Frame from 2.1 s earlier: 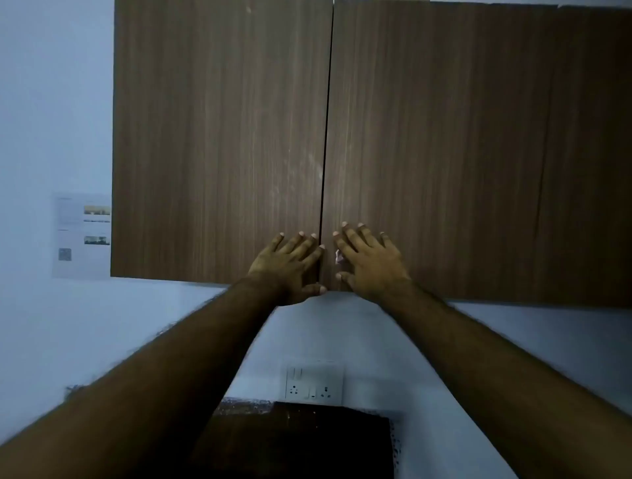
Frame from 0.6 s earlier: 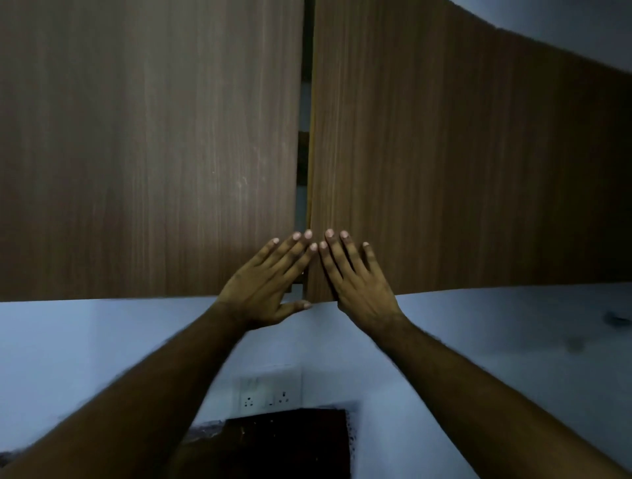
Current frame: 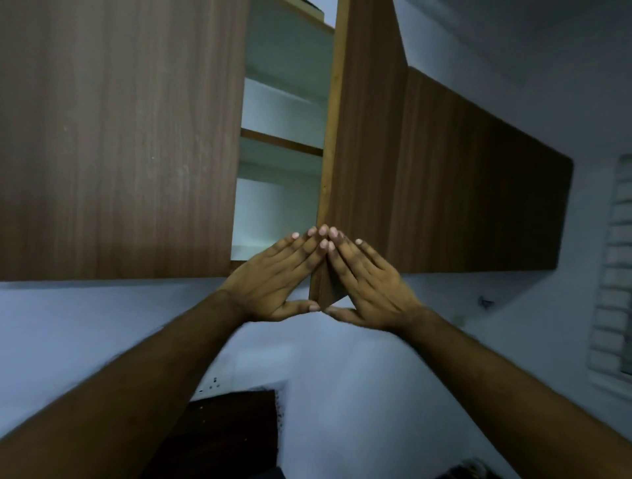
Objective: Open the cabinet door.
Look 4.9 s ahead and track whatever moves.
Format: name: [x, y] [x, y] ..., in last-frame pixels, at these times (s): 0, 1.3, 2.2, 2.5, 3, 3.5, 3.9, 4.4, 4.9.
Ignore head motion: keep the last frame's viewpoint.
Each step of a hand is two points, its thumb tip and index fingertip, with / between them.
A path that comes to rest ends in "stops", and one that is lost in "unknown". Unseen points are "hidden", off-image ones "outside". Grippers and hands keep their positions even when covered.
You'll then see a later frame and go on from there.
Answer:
wooden cabinet door, right-hinged: [363, 148] [513, 157] stops
wooden cabinet door, left-hinged: [118, 138] [118, 138] [118, 138] [118, 138] [118, 138] [163, 113] [193, 113] [169, 62] hidden
left hand: [319, 299]/[322, 238] [581, 344]/[582, 286] [446, 302]/[445, 249] [316, 283]/[318, 235] [237, 273]/[239, 229] [227, 262]/[217, 218] [248, 252]/[243, 206] [264, 259]/[235, 198] outside
right hand: [326, 295]/[331, 240] [593, 290]/[567, 249] [452, 269]/[441, 233] [337, 253]/[334, 219] [247, 255]/[246, 221] [226, 223]/[226, 206] [229, 234]/[236, 209] [201, 248]/[221, 209] outside

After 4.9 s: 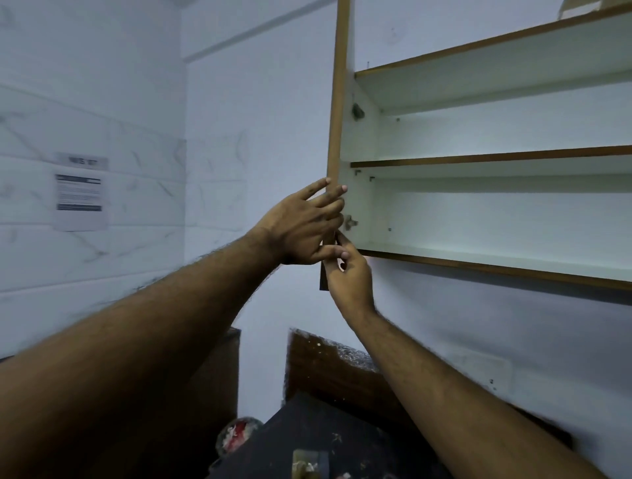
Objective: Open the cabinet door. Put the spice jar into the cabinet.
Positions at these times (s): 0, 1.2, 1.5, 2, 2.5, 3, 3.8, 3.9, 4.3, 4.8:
wooden cabinet door, left-hinged: [338, 133] [316, 171] [316, 171] [316, 171] [316, 171] hidden hidden hidden hidden hidden
left hand: [346, 252]/[327, 220] [391, 263]/[371, 232] [516, 269]/[495, 237] [575, 278]/[557, 245] [512, 336]/[495, 299] outside/[436, 434] outside/[347, 450] outside/[332, 443] outside/[289, 456] outside/[278, 458]
right hand: [324, 248]/[333, 227] [395, 263]/[402, 235] [531, 267]/[542, 238] [590, 285]/[599, 256] [516, 324]/[529, 300] [458, 465]/[466, 442] outside/[364, 455] [343, 478]/[350, 453] outside/[301, 474] outside

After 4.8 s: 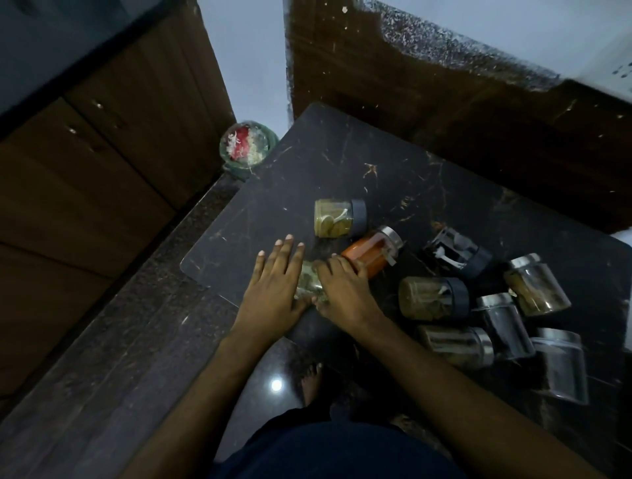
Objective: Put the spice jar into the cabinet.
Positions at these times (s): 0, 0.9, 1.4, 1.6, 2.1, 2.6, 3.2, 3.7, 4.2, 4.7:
steel-lidded jar of green herbs: [309, 281] [380, 267] [373, 255] [376, 262] [328, 266] [286, 295] [324, 307] [350, 285] [401, 260] [449, 239]
steel-lidded jar of red-orange powder: [372, 252] [372, 252] [372, 252] [372, 252] [372, 252] [363, 252] [357, 311] [412, 274] [468, 247] [550, 215]
left hand: [317, 293]/[300, 238] [393, 302]/[375, 234] [400, 287]/[351, 240] [400, 285]/[354, 222] [357, 293]/[315, 263] [312, 308]/[269, 295] [345, 309]/[312, 293] [350, 280]/[370, 269] [426, 264]/[421, 231] [457, 236]/[473, 207]
right hand: [315, 305]/[315, 265] [383, 291]/[392, 231] [385, 253]/[389, 207] [386, 270]/[389, 211] [377, 254]/[383, 213] [340, 272]/[375, 225] [352, 345]/[351, 285] [411, 308]/[426, 231] [469, 246]/[480, 188] [590, 221]/[594, 165]

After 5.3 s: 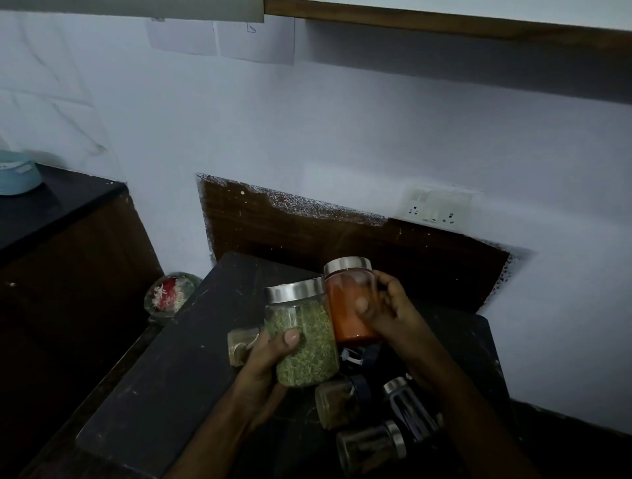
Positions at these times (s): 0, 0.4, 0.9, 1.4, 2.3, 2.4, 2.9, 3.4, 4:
steel-lidded jar of green herbs: [301, 333] [302, 322] [295, 315] [306, 319] [367, 217] [391, 196] [539, 12] outside outside
steel-lidded jar of red-orange powder: [353, 301] [354, 300] [358, 296] [361, 293] [445, 226] [478, 208] outside outside outside
left hand: [307, 336]/[319, 308] [303, 324]/[326, 304] [294, 308]/[318, 289] [307, 314]/[328, 292] [392, 218]/[367, 193] [422, 199]/[386, 173] [587, 14]/outside outside outside
right hand: [359, 301]/[366, 270] [376, 286]/[355, 282] [378, 285]/[362, 277] [360, 298]/[367, 274] [434, 219]/[463, 174] [468, 198]/[502, 152] outside outside outside

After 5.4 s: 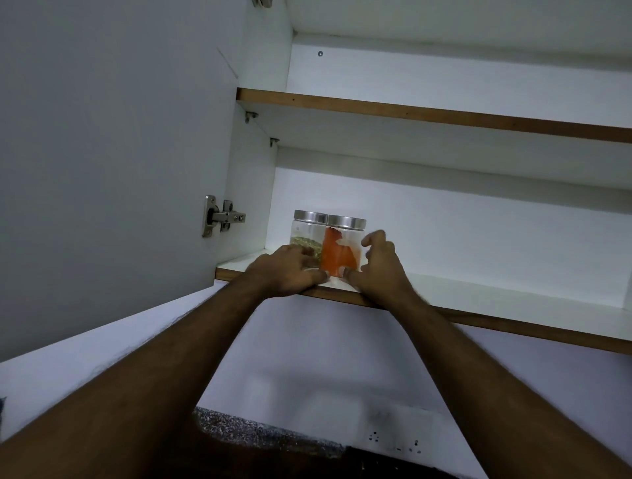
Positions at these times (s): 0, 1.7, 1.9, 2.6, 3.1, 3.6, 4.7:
steel-lidded jar of green herbs: [308, 240] hidden [276, 229] [281, 237] hidden hidden hidden
steel-lidded jar of red-orange powder: [343, 247] [309, 235] [309, 234] [313, 241] hidden hidden hidden
right hand: [337, 271]/[359, 242] [314, 257]/[312, 238] [314, 258]/[315, 236] [337, 286]/[341, 281] outside outside outside

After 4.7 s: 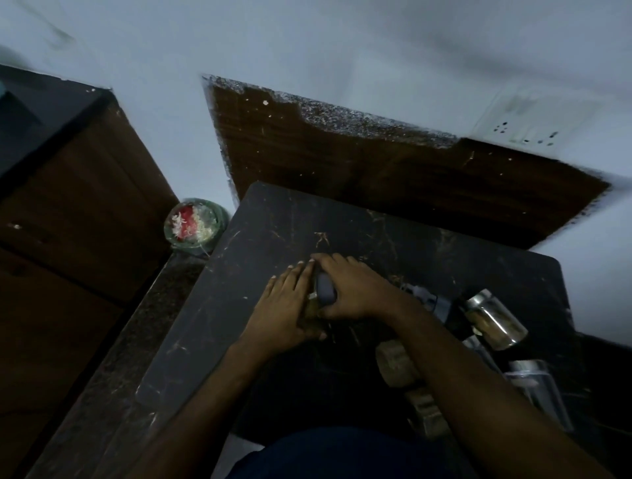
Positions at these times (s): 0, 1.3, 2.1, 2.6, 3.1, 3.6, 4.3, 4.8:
grey-lidded jar of yellow-brown powder: [316, 294] [412, 293] [379, 296] [359, 306] [385, 268] [487, 209] outside hidden
grey-lidded jar of dark whole spice: [427, 301] [427, 301] [418, 303] [413, 304] [447, 257] [565, 229] outside hidden
left hand: [327, 333]/[312, 259] [416, 286]/[388, 274] [396, 293]/[364, 272] [376, 332]/[344, 289] [404, 293]/[367, 244] [513, 235]/[453, 175] outside unknown
right hand: [314, 315]/[311, 253] [408, 266]/[403, 246] [398, 270]/[385, 243] [411, 321]/[425, 281] [431, 269]/[460, 217] [543, 188]/[538, 160] outside unknown

